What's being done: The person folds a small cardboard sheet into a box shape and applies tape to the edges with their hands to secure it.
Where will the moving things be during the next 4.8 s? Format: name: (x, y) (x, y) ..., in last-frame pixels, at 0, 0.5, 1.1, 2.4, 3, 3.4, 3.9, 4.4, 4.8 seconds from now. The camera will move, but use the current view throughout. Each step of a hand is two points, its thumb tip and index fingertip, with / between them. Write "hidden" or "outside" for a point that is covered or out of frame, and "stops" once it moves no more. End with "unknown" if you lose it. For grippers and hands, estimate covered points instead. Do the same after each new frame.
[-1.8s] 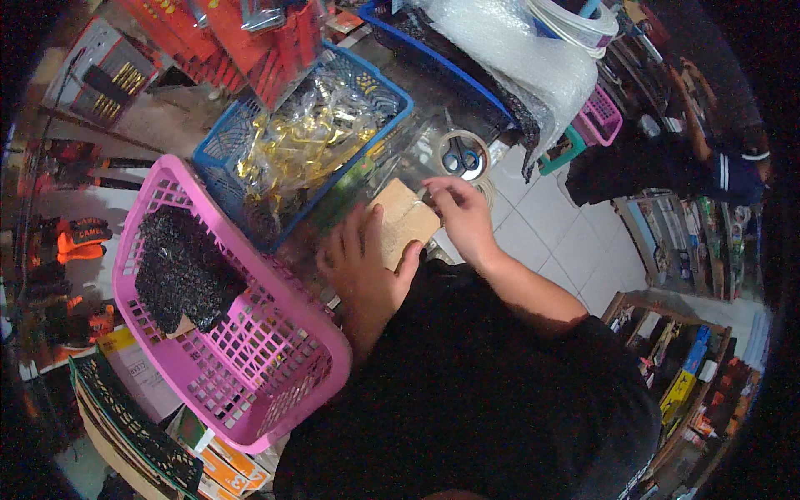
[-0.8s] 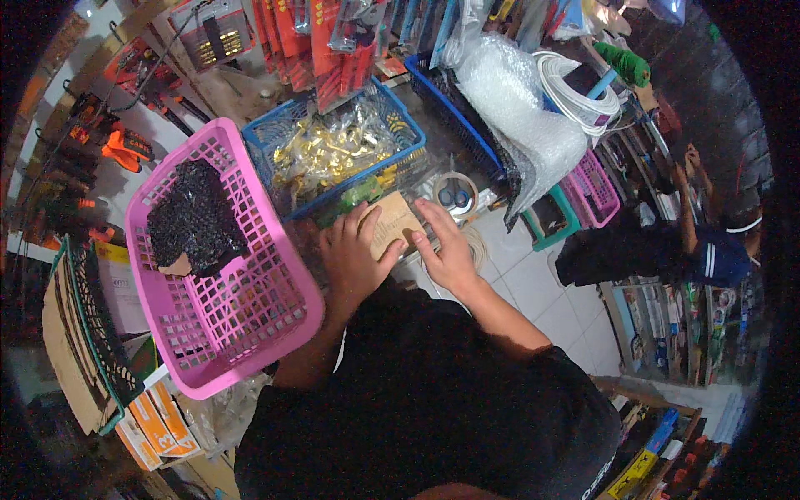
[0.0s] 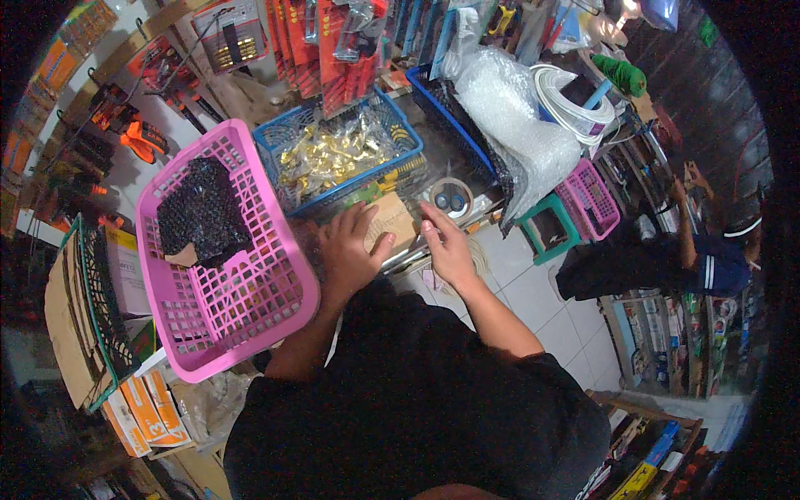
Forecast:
small brown cardboard box: (389, 225) (372, 232) (373, 234) (373, 233) (373, 233) (373, 232) (378, 230) (387, 231) (392, 224)
left hand: (386, 238)/(373, 206) (336, 239)/(318, 221) (342, 243)/(327, 230) (342, 243)/(327, 227) (342, 244)/(328, 228) (333, 248)/(319, 236) (348, 251)/(330, 235) (355, 251)/(338, 230) (363, 259)/(344, 231)
right hand: (422, 225)/(422, 207) (423, 226)/(424, 210) (407, 227)/(413, 204) (405, 232)/(408, 207) (413, 227)/(413, 206) (422, 217)/(420, 211) (413, 208)/(415, 209) (425, 214)/(427, 218) (447, 219)/(439, 221)

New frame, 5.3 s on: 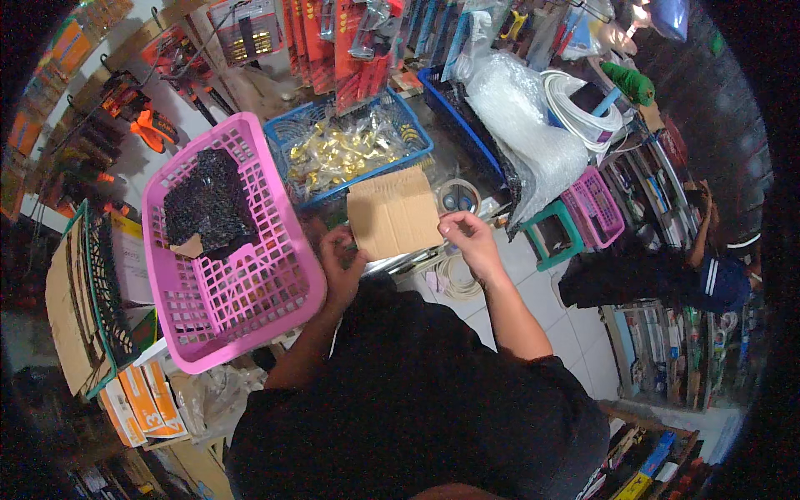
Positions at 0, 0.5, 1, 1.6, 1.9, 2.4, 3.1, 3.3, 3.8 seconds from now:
small brown cardboard box: (394, 216) (403, 234) (390, 228) (394, 225) (389, 222) (388, 225) (397, 216) (395, 210) (391, 202)
left hand: (364, 253)/(346, 233) (375, 276)/(356, 247) (365, 263)/(357, 253) (363, 244)/(353, 217) (367, 243)/(363, 223) (369, 249)/(367, 232) (377, 241)/(377, 221) (369, 232)/(370, 212) (363, 225)/(362, 200)
right hand: (444, 227)/(443, 224) (447, 256)/(446, 241) (440, 233)/(433, 229) (432, 238)/(444, 210) (424, 233)/(432, 208) (439, 233)/(449, 216) (435, 223)/(445, 209) (429, 217)/(439, 200) (422, 209)/(428, 192)

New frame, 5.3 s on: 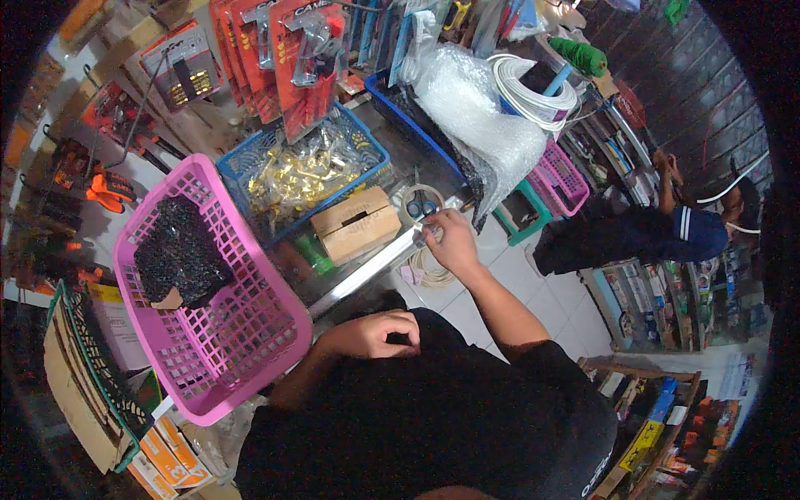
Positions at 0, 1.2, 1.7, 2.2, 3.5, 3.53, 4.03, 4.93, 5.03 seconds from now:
roll of clear tape: (422, 204) (441, 274) (424, 284) (418, 284) (419, 299) (420, 298) (427, 290) (399, 319) (397, 322)
left hand: (412, 355)/(413, 347) (427, 267)/(427, 242) (419, 261)/(417, 253) (413, 263)/(411, 258) (397, 250)/(395, 245) (397, 249)/(395, 244) (400, 243)/(401, 242) (365, 281)/(361, 273) (362, 283)/(359, 277)
right hand: (428, 233)/(432, 221) (449, 287)/(448, 283) (433, 299)/(432, 292) (430, 304)/(431, 298) (425, 333)/(430, 327) (426, 333)/(431, 327) (435, 325)/(436, 318) (428, 211)/(436, 203) (426, 209)/(436, 197)

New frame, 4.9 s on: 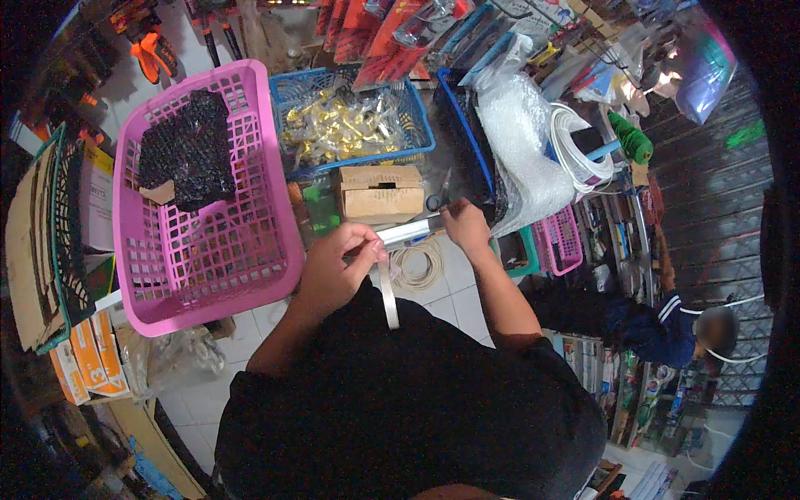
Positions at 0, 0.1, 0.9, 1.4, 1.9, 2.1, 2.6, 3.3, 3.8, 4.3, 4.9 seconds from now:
roll of clear tape: (388, 297) (383, 300) (364, 320) (356, 322) (355, 318) (349, 319) (350, 319) (348, 343) stops
black-handled scissors: (441, 195) (441, 195) (440, 192) (418, 296) (394, 313) (386, 321) (383, 321) (375, 340) (364, 330) (361, 335) (363, 340)
left hand: (375, 246)/(373, 238) (371, 247)/(370, 241) (375, 270)/(372, 265) (370, 276)/(371, 269) (375, 269)/(372, 262) (371, 268)/(368, 262) (367, 270)/(365, 263) (363, 285)/(360, 280) stops
right hand: (443, 212)/(453, 208) (441, 209)/(455, 202) (439, 203)/(453, 198) (425, 305)/(417, 292) (392, 328)/(390, 298) (379, 342)/(380, 306) (357, 336)/(370, 306) (353, 356)/(361, 324) (347, 351)/(354, 319) (349, 354)/(357, 326) (352, 356)/(359, 323)

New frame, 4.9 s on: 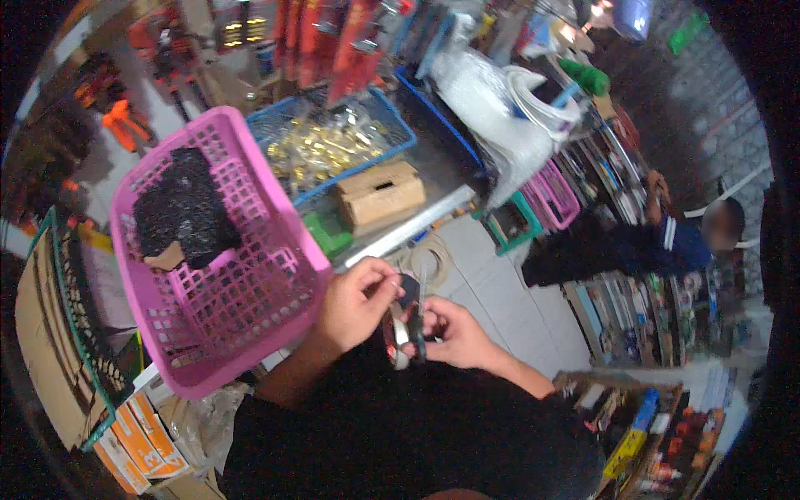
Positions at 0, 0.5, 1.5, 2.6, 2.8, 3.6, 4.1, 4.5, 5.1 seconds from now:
roll of clear tape: (396, 337) (405, 330) (419, 318) (419, 324) (417, 325) (411, 320) (414, 320) (418, 316) (422, 312)
black-handled scissors: (418, 327) (457, 308) (465, 273) (460, 276) (458, 276) (479, 262) (445, 210) (435, 193) (440, 191)
left hand: (396, 281)/(392, 277) (405, 272)/(401, 270) (418, 257)/(418, 258) (420, 260)/(418, 261) (419, 261)/(417, 262) (399, 245)/(397, 244) (391, 260)/(391, 255) stops
right hand: (407, 352)/(404, 319) (458, 339)/(446, 296) (491, 300)/(460, 270) (484, 297)/(455, 275) (480, 297)/(456, 278) (484, 280)/(466, 261) (445, 221)/(451, 211) (428, 205)/(441, 198) (434, 338)/(428, 328)

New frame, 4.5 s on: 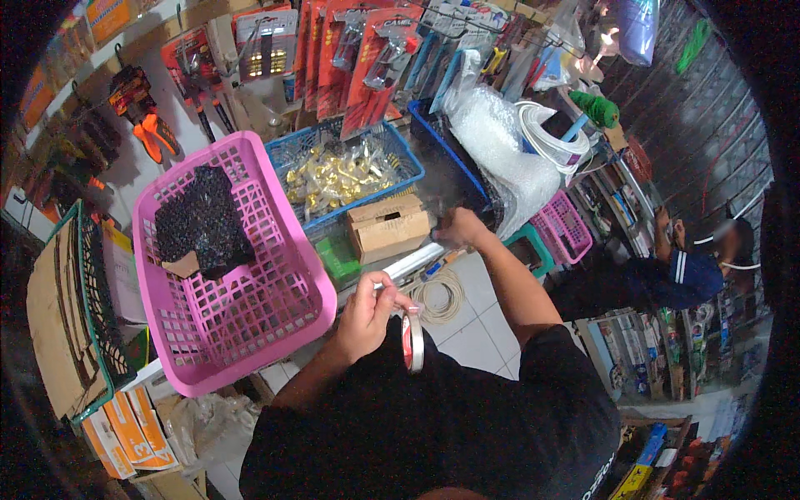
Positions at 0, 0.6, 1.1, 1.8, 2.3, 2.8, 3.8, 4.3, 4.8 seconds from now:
roll of clear tape: (412, 341) (418, 338) (422, 324) (452, 241) (448, 221) stops
cut piece of clear tape: (379, 286) (379, 285) (387, 283) (392, 287) (389, 293) (413, 291) (459, 285) (467, 250) (448, 235)
left hand: (390, 290)/(390, 285) (388, 287)/(392, 286) (400, 282)/(399, 279) (394, 295)/(392, 289) (394, 304)/(389, 295) (414, 304)/(406, 290) (370, 261)/(350, 243) (380, 257)/(368, 251) (370, 251)/(347, 221)
right hand: (435, 237)/(448, 230) (429, 364)/(424, 354) (429, 340)/(425, 336) (454, 261)/(455, 256) (447, 237)/(452, 226) (420, 291)/(413, 291) (465, 286)/(463, 285) (474, 249)/(474, 250) (457, 232)/(457, 234)

